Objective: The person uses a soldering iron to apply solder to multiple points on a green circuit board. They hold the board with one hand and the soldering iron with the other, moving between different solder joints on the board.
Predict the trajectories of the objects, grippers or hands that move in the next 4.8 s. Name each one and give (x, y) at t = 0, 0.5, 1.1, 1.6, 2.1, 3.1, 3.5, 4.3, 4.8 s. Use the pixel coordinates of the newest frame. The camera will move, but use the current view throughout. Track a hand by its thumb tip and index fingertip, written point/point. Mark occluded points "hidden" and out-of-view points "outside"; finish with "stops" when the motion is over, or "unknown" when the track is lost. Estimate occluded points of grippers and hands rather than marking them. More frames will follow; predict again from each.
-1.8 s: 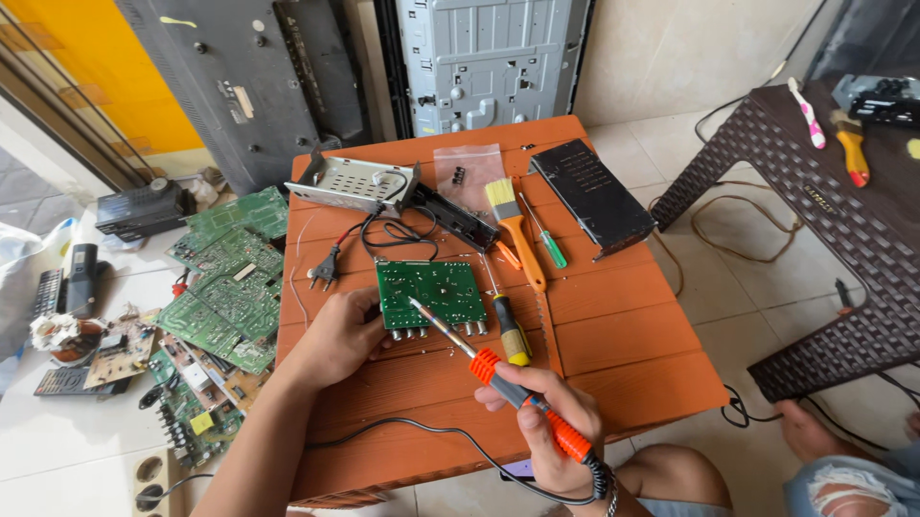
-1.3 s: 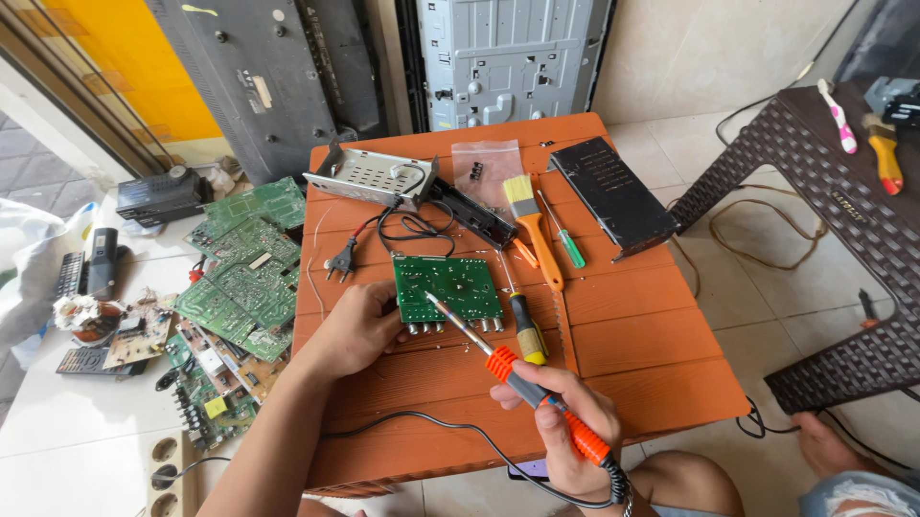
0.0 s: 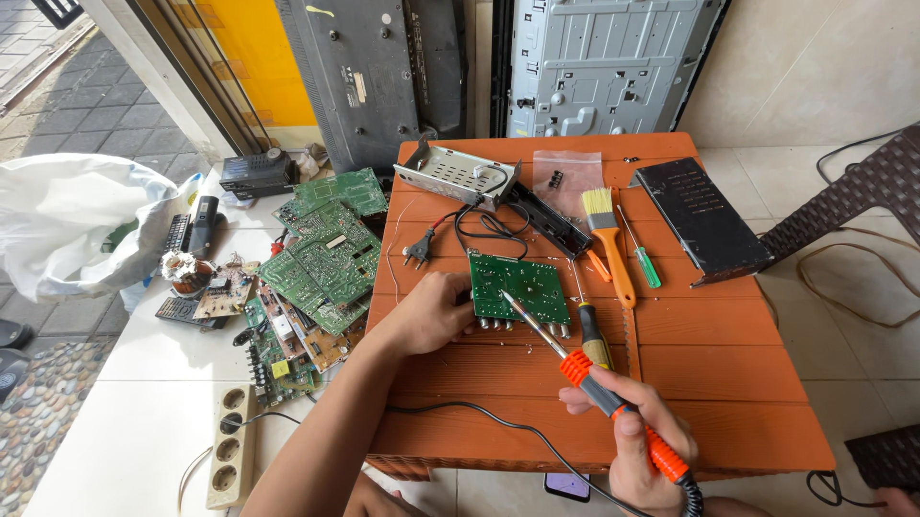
green circuit board with metal connectors: (519, 292) (518, 290) (508, 275) (494, 256) (485, 259) (483, 261) (484, 260) (486, 266) (497, 270)
orange and grey soldering iron: (595, 386) (593, 387) (584, 359) (586, 279) (579, 296) (578, 300) (577, 299) (634, 263) (595, 247)
left hand: (472, 308)/(476, 318) (473, 307)/(477, 318) (478, 281)/(484, 299) (464, 268)/(474, 266) (452, 271)/(451, 266) (451, 273)/(452, 267) (449, 273)/(452, 265) (457, 270)/(464, 267) (467, 275)/(471, 277)
right hand: (632, 414)/(597, 371) (631, 419)/(595, 376) (614, 383)/(586, 345) (617, 301)/(586, 270) (610, 303)/(582, 288) (609, 306)/(581, 294) (610, 306)/(580, 294) (663, 281)/(645, 250) (615, 260)/(599, 232)

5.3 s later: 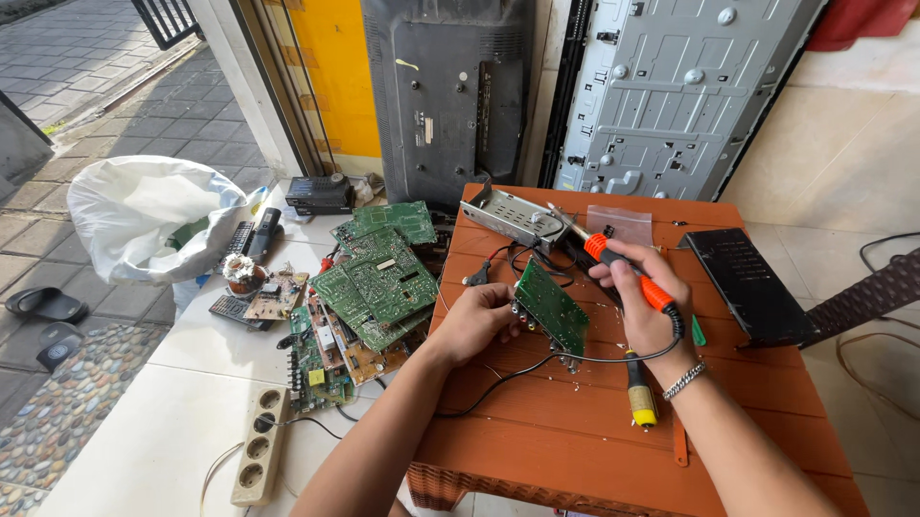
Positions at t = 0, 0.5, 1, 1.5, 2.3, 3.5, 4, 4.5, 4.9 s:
green circuit board with metal connectors: (551, 309) (548, 308) (547, 309) (546, 309) (546, 309) (544, 303) (519, 281) (527, 290) (524, 277)
orange and grey soldering iron: (611, 258) (613, 274) (621, 268) (645, 256) (646, 256) (679, 251) (678, 250) (664, 251) (588, 259)
left hand: (520, 312)/(525, 316) (520, 310)/(522, 315) (517, 310)/(520, 314) (516, 312)/(520, 313) (516, 312)/(522, 313) (517, 307)/(521, 309) (487, 287)/(491, 284) (501, 295)/(509, 290) (500, 288)/(508, 280)
right hand: (618, 262)/(606, 246) (618, 279)/(608, 261) (617, 293)/(609, 264) (632, 286)/(632, 253) (630, 286)/(631, 252) (647, 282)/(662, 249) (644, 280)/(660, 245) (626, 287)/(648, 248) (536, 335)/(581, 257)

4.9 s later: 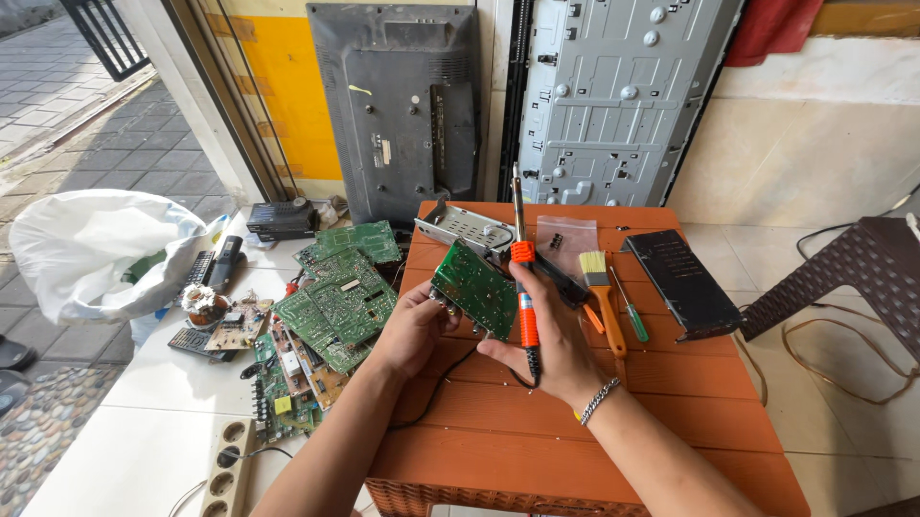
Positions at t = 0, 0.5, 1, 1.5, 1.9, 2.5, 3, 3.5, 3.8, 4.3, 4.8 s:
green circuit board with metal connectors: (474, 290) (480, 297) (419, 258) (476, 293) (485, 305) (502, 315) (506, 318) stops
orange and grey soldering iron: (523, 269) (522, 270) (554, 262) (546, 262) (558, 269) (579, 294) (583, 293) (569, 309) (568, 315) (578, 304) (576, 305)
left hand: (452, 302)/(459, 294) (456, 305)/(461, 298) (404, 285)/(398, 282) (455, 297)/(460, 293) (467, 307)/(474, 304) (486, 324)/(489, 326) (492, 330)/(484, 336) (496, 331)/(484, 336) (489, 336)/(497, 327) (488, 335)/(495, 330) (485, 338)/(489, 335)
right hand: (479, 345)/(516, 267) (481, 353)/(514, 262) (544, 289)/(558, 261) (532, 294)/(541, 263) (555, 296)/(557, 265) (570, 323)/(571, 290) (570, 323)/(573, 289) (559, 340)/(565, 307) (566, 338)/(570, 311) stops

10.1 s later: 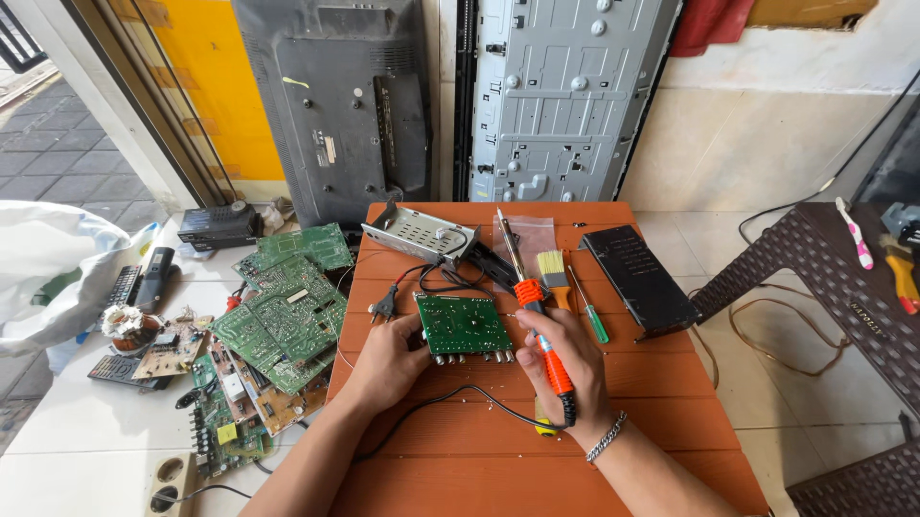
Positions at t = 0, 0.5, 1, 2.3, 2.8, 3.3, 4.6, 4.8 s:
green circuit board with metal connectors: (461, 326) (465, 326) (465, 326) (494, 275) stops
orange and grey soldering iron: (533, 307) (533, 308) (533, 307) (556, 324) (553, 338) (553, 346) stops
left hand: (443, 345)/(445, 339) (443, 346)/(444, 342) (443, 345)/(438, 347) (485, 292)/(479, 299) (479, 303)/(472, 302) (475, 302)/(470, 301) (463, 266)/(464, 278) (458, 271)/(463, 297)
right hand: (525, 349)/(520, 316) (523, 355)/(519, 319) (521, 355)/(518, 317) (557, 337)/(551, 321) (570, 342)/(553, 332) (572, 345)/(551, 335) (568, 349)/(549, 338) (565, 351)/(546, 338)

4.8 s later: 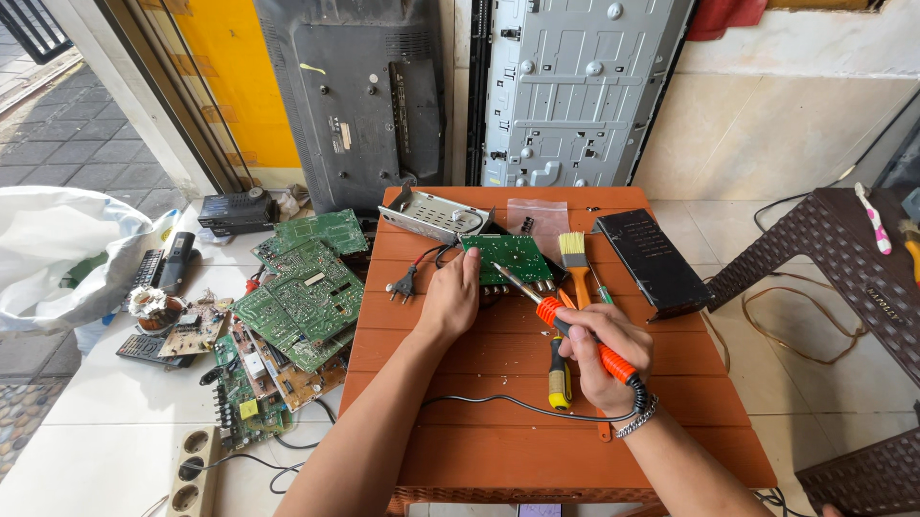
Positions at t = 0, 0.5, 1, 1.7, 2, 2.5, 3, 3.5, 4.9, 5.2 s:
green circuit board with metal connectors: (507, 260) (508, 261) (508, 261) (508, 260) (512, 256) (508, 260) (510, 263) (518, 255) (509, 284) (507, 284)
orange and grey soldering iron: (562, 322) (563, 322) (563, 323) (571, 312) (575, 279) (573, 282) (602, 281) (655, 280) (666, 280) (636, 283)
left hand: (473, 251)/(477, 277) (473, 251)/(478, 278) (474, 253)/(477, 278) (474, 250)/(479, 274) (484, 268)/(495, 269) (490, 272)/(491, 276) (492, 281)/(496, 279) (494, 259)/(500, 256) (485, 283)/(497, 280) (478, 287)/(487, 284)
right hand: (580, 324)/(560, 313) (579, 324)/(559, 313) (582, 325)/(562, 314) (589, 322)/(570, 304) (564, 305)/(563, 273) (565, 308)/(561, 279) (603, 301)/(609, 275) (653, 287)/(657, 270) (701, 279)/(674, 267) (667, 271)/(636, 270)

